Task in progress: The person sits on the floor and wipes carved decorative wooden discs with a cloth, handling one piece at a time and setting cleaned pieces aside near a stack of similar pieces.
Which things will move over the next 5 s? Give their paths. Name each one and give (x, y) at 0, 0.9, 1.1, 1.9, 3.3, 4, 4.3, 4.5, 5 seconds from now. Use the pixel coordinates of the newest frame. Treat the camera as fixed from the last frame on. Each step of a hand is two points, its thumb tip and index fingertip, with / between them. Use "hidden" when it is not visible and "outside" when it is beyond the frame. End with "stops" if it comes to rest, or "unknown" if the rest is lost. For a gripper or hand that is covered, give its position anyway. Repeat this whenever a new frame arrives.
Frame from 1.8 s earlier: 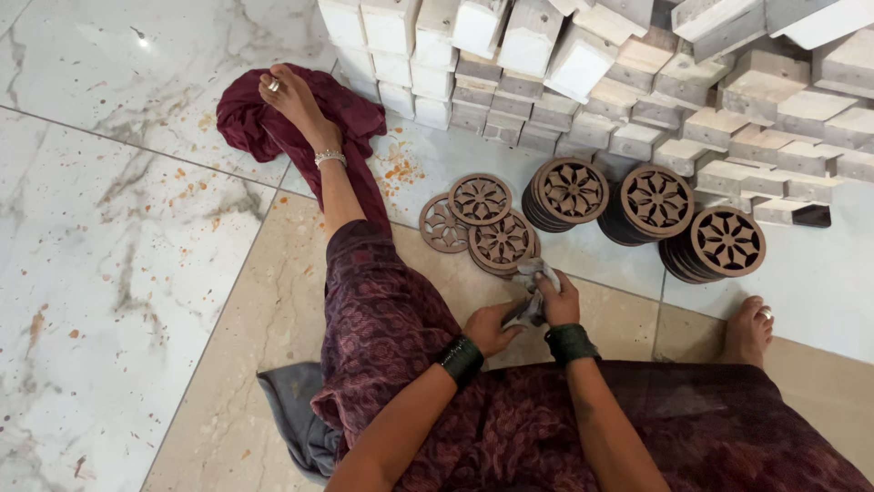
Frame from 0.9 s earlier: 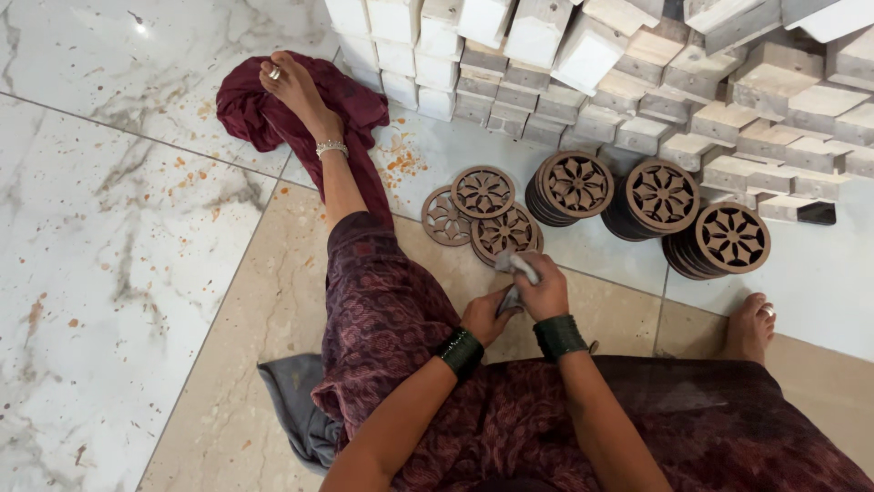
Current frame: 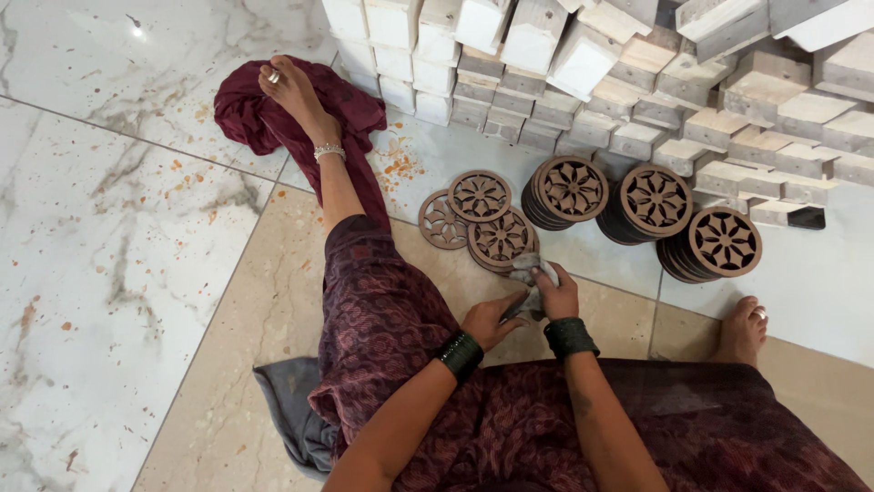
small grey wiping cloth: (531, 279) (509, 277) (524, 273) (543, 282) (514, 271) (516, 274) (532, 270) (525, 272) (525, 274)
left hand: (527, 323)/(522, 290) (517, 315)/(513, 283) (524, 317)/(519, 283) (520, 330)/(527, 294) (506, 320)/(514, 285) (511, 313)/(517, 282) (514, 316)/(522, 286) (509, 319)/(519, 289) (507, 311)/(516, 283)
right hand: (532, 264)/(535, 257) (511, 277)/(513, 261) (527, 266)/(531, 257) (540, 268)/(541, 262) (509, 275)/(514, 258) (521, 279)/(522, 261) (534, 269)/(537, 260) stops

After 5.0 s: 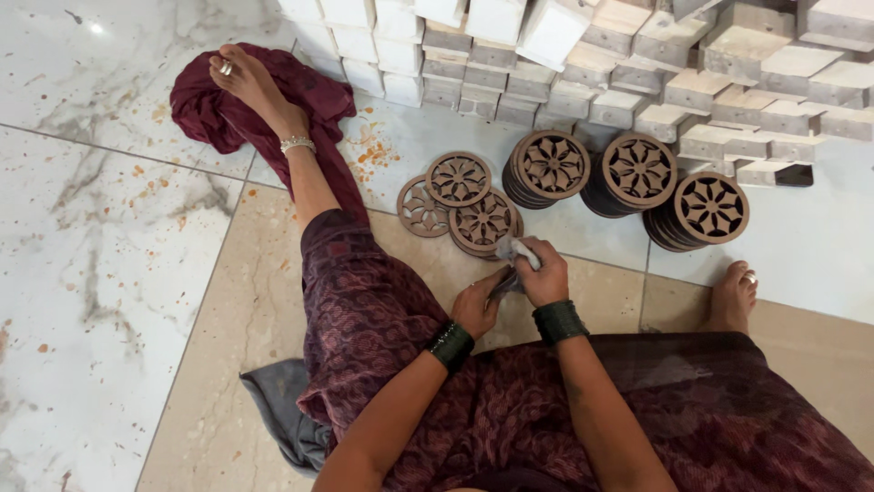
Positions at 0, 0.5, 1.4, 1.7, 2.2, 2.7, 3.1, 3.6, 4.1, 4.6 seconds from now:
small grey wiping cloth: (513, 254) (508, 253) (506, 256) (503, 255) (493, 259) (506, 257) (512, 261) (502, 257) (504, 256) (515, 257)
right hand: (518, 255)/(521, 239) (514, 253)/(518, 237) (508, 257)/(512, 239) (506, 256)/(510, 240) (498, 266)/(498, 247) (508, 257)/(516, 243) (514, 256)/(516, 247) (506, 258)/(513, 242) (506, 255)/(512, 240) (515, 253)/(520, 239)

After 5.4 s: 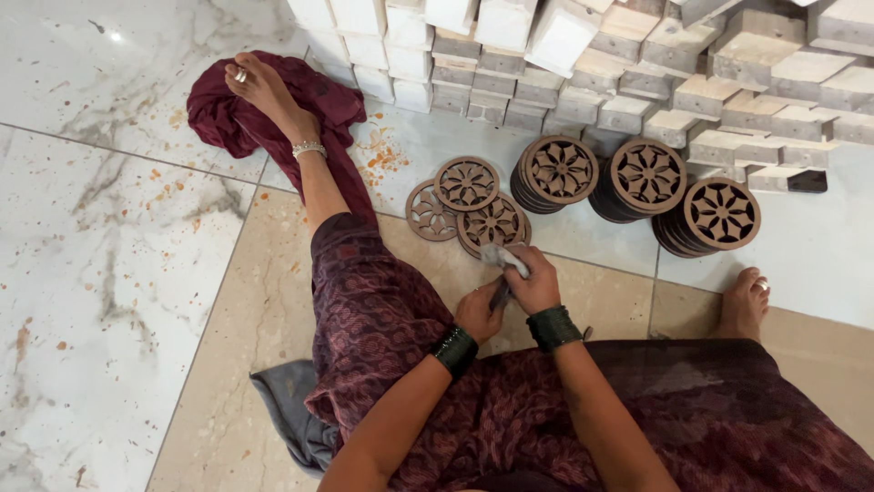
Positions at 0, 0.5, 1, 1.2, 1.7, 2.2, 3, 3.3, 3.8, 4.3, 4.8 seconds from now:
small grey wiping cloth: (501, 260) (504, 259) (522, 260) (497, 261) (522, 257) (538, 270) (543, 280) stops
carved wooden disc: (500, 292) (502, 294) (511, 296) (497, 293) (512, 293) (508, 287) (495, 278) (514, 262) (658, 194) (695, 238) (702, 213)
left hand: (507, 295)/(510, 269) (507, 302)/(510, 272) (516, 305)/(517, 273) (503, 301)/(505, 270) (514, 300)/(514, 274) (512, 293)/(510, 270) (494, 263)/(500, 273) (508, 270)/(510, 254) (487, 329)/(501, 282) (479, 336)/(491, 287) (471, 336)/(482, 288)
right hand: (506, 263)/(507, 244) (509, 264)/(511, 247) (524, 258)/(526, 247) (504, 265)/(505, 247) (524, 255)/(527, 246) (536, 259)/(543, 244) (480, 316)/(504, 243) (504, 297)/(525, 225) (654, 245)/(651, 158) (679, 286)/(684, 205) (665, 252)/(684, 197)

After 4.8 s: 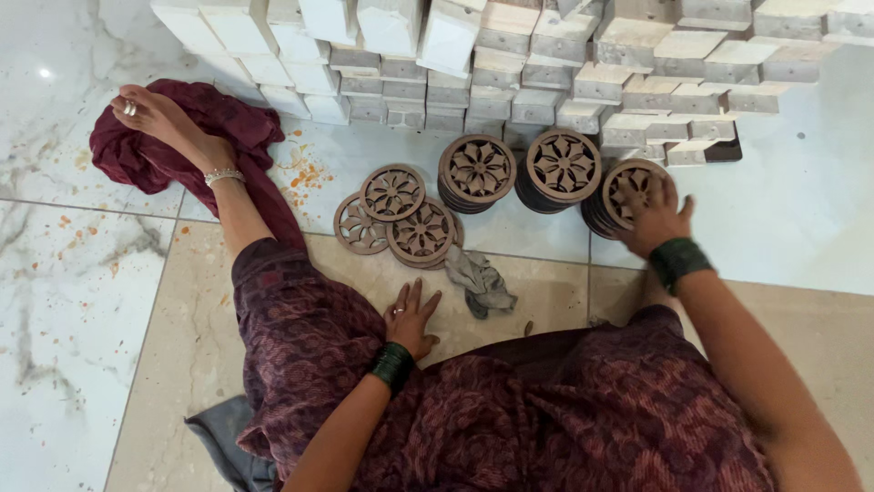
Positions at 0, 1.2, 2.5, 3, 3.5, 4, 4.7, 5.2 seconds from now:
carved wooden disc: (635, 193) (636, 195) (656, 190) stops
carved wooden disc: (421, 230) (421, 230) (421, 230) (421, 230) (424, 232) (425, 256) (412, 291) (446, 288)
left hand: (436, 341)/(441, 292) (430, 338)/(439, 289) (453, 339)/(464, 295) (466, 319)/(470, 288) (452, 295)/(462, 253) (464, 284)/(483, 259) (459, 286)/(470, 265) (466, 292)/(474, 265)
right hand: (610, 234)/(621, 178) (612, 259)/(620, 236) (635, 254)/(626, 233) (549, 281)/(524, 259) (579, 332)/(559, 315) (588, 312)/(574, 293) (591, 304)/(578, 286) (592, 302)/(576, 282)

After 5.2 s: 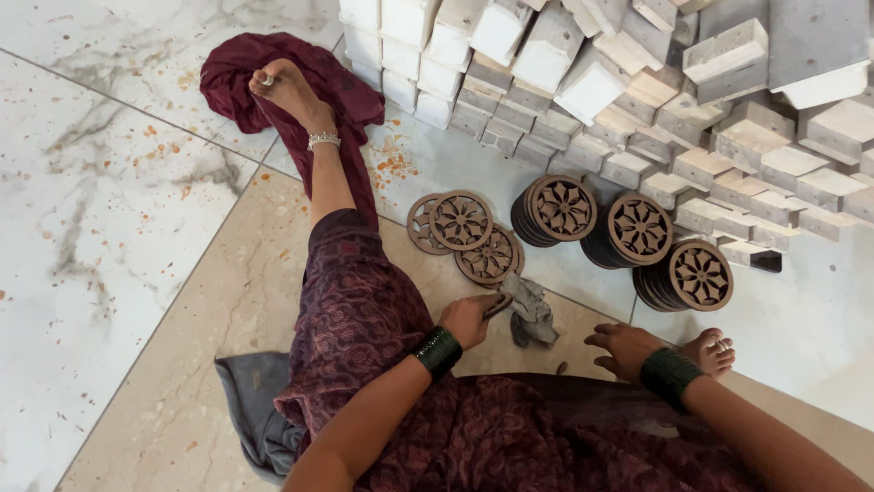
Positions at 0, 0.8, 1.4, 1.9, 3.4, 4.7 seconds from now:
small grey wiping cloth: (529, 310) (515, 303) (482, 264) (511, 274) (500, 293) (501, 288)
carved wooden disc: (493, 306) (484, 292) (473, 302) (490, 306) stops
left hand: (484, 316)/(498, 293) (481, 305)/(486, 283) (475, 307)/(473, 303) (477, 315)/(489, 295) stops
right hand: (598, 360)/(587, 337) (517, 324)/(516, 282) (489, 282)/(496, 255) (508, 269)/(515, 268) (501, 277)/(503, 275) (497, 277)/(501, 275)

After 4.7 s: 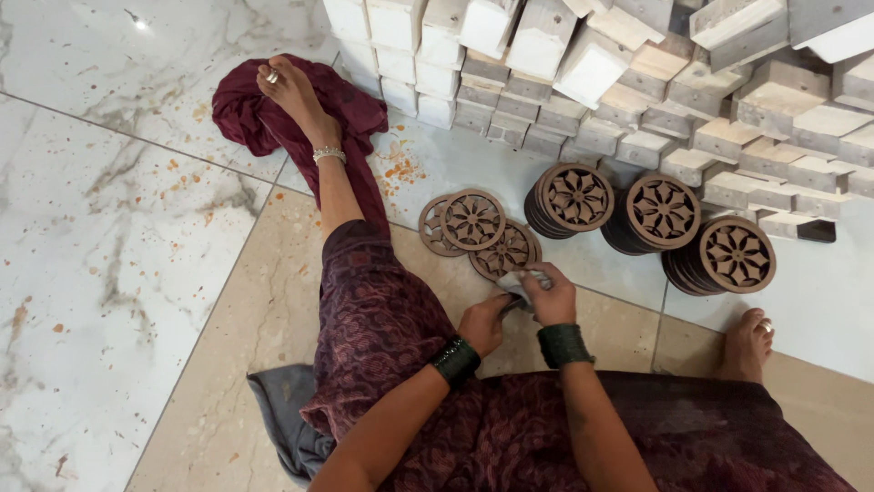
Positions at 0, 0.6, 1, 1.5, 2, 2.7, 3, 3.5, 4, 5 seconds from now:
small grey wiping cloth: (519, 286) (500, 287) (512, 286) (511, 289) (503, 287) (509, 288) (518, 295) (518, 291) stops
right hand: (520, 272)/(524, 269) (501, 278)/(509, 271) (519, 276)/(522, 268) (515, 275)/(521, 270) (504, 277)/(512, 267) (514, 274)/(518, 272) (520, 277)/(523, 274) (527, 272)/(527, 272) (517, 274)/(520, 275) (515, 276)/(518, 275)

